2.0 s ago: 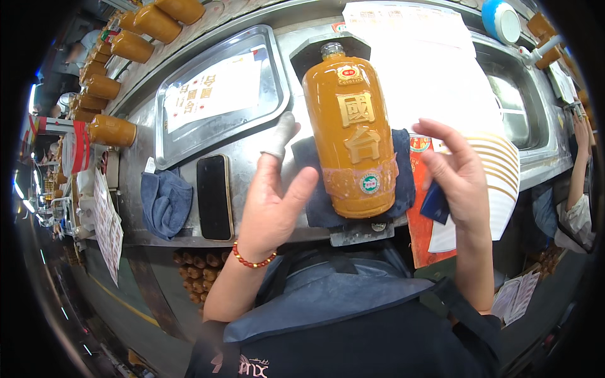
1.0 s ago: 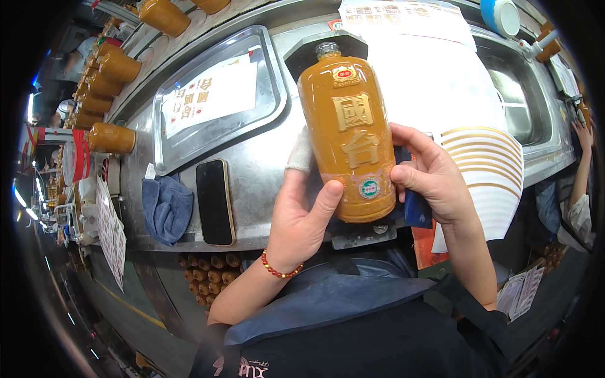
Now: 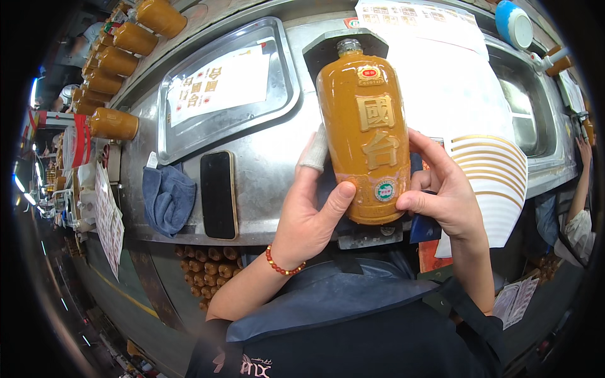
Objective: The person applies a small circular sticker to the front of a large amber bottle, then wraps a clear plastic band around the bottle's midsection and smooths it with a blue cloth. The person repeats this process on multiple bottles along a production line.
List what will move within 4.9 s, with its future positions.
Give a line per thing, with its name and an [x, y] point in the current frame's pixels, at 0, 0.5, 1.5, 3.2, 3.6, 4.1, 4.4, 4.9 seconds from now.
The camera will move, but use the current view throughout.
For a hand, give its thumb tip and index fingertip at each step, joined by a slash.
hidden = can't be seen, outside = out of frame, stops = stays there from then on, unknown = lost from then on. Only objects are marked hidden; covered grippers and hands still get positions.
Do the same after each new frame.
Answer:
blue scraper card: [425, 227] [429, 215] [426, 228] [421, 226] [417, 225] [416, 227] [446, 161] [418, 175]
left hand: [350, 185]/[328, 137] [350, 184]/[329, 135] [371, 214]/[329, 139] [379, 217]/[331, 126] [380, 185]/[346, 133] [379, 186]/[339, 127] [373, 184]/[338, 123] [377, 184]/[334, 124]
right hand: [395, 199]/[400, 134] [401, 182]/[395, 136] [396, 208]/[402, 137] [401, 185]/[399, 141] [396, 184]/[395, 143] [398, 182]/[394, 142] [451, 146]/[439, 123] [425, 173]/[422, 159]

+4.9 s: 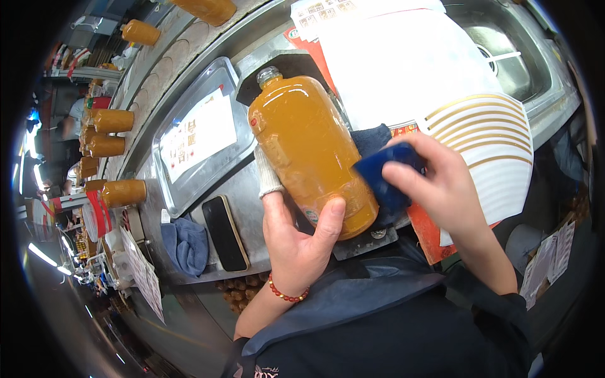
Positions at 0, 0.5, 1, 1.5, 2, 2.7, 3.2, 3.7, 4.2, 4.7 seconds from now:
large amber bottle with gold characters: [312, 154] [313, 154] [319, 152] [328, 148] [316, 153] [317, 152] [314, 153] [321, 152] [323, 152] [329, 148]
blue scraper card: [388, 174] [413, 144] [371, 209] [369, 222] [435, 225] [418, 209] [392, 188] [453, 160] [443, 173] [421, 192]
left hand: [338, 199]/[288, 151] [370, 252]/[282, 153] [359, 222]/[284, 156] [363, 224]/[291, 158] [358, 205]/[280, 145] [351, 200]/[283, 143] [361, 226]/[279, 148] [365, 224]/[309, 170] [342, 211]/[317, 170] [373, 240]/[318, 173]
right hand: [393, 170]/[389, 154] [405, 159]/[402, 143] [404, 243]/[370, 223] [396, 258]/[355, 244] [429, 231]/[424, 215] [418, 218]/[405, 198] [406, 204]/[376, 188] [443, 168]/[443, 148] [432, 185]/[437, 163] [419, 201]/[417, 179]

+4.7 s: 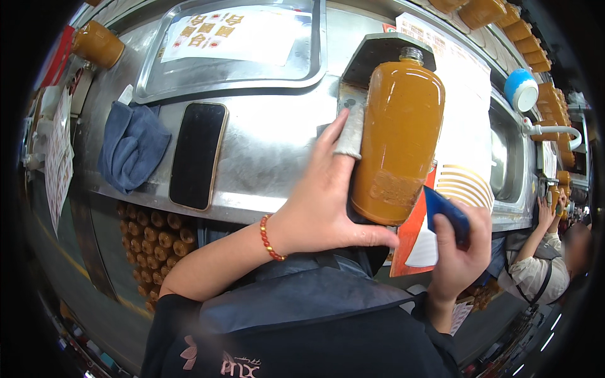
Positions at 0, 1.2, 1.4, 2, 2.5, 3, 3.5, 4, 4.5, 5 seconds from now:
large amber bottle with gold characters: [400, 139] [404, 135] [401, 139] [400, 139] [397, 140] [382, 136] [385, 135] [393, 137] [396, 139] [398, 139]
blue scraper card: [444, 214] [380, 233] [434, 178] [450, 199] [436, 214] [405, 244] [402, 246] [430, 217] [409, 220] [422, 206]
left hand: [393, 234]/[364, 151] [397, 220]/[361, 170] [391, 226]/[365, 150] [389, 228]/[384, 126] [388, 233]/[363, 114] [375, 228]/[360, 124] [388, 210]/[363, 134] [387, 197]/[362, 116] [386, 226]/[373, 108] [393, 225]/[379, 111]
right hand: [434, 219]/[451, 203] [411, 225]/[394, 205] [444, 194]/[440, 170] [447, 214]/[449, 197] [449, 192]/[442, 183] [396, 204]/[405, 193] [391, 208]/[405, 191] [435, 187]/[431, 175] [420, 233]/[419, 216] [430, 221]/[427, 204]

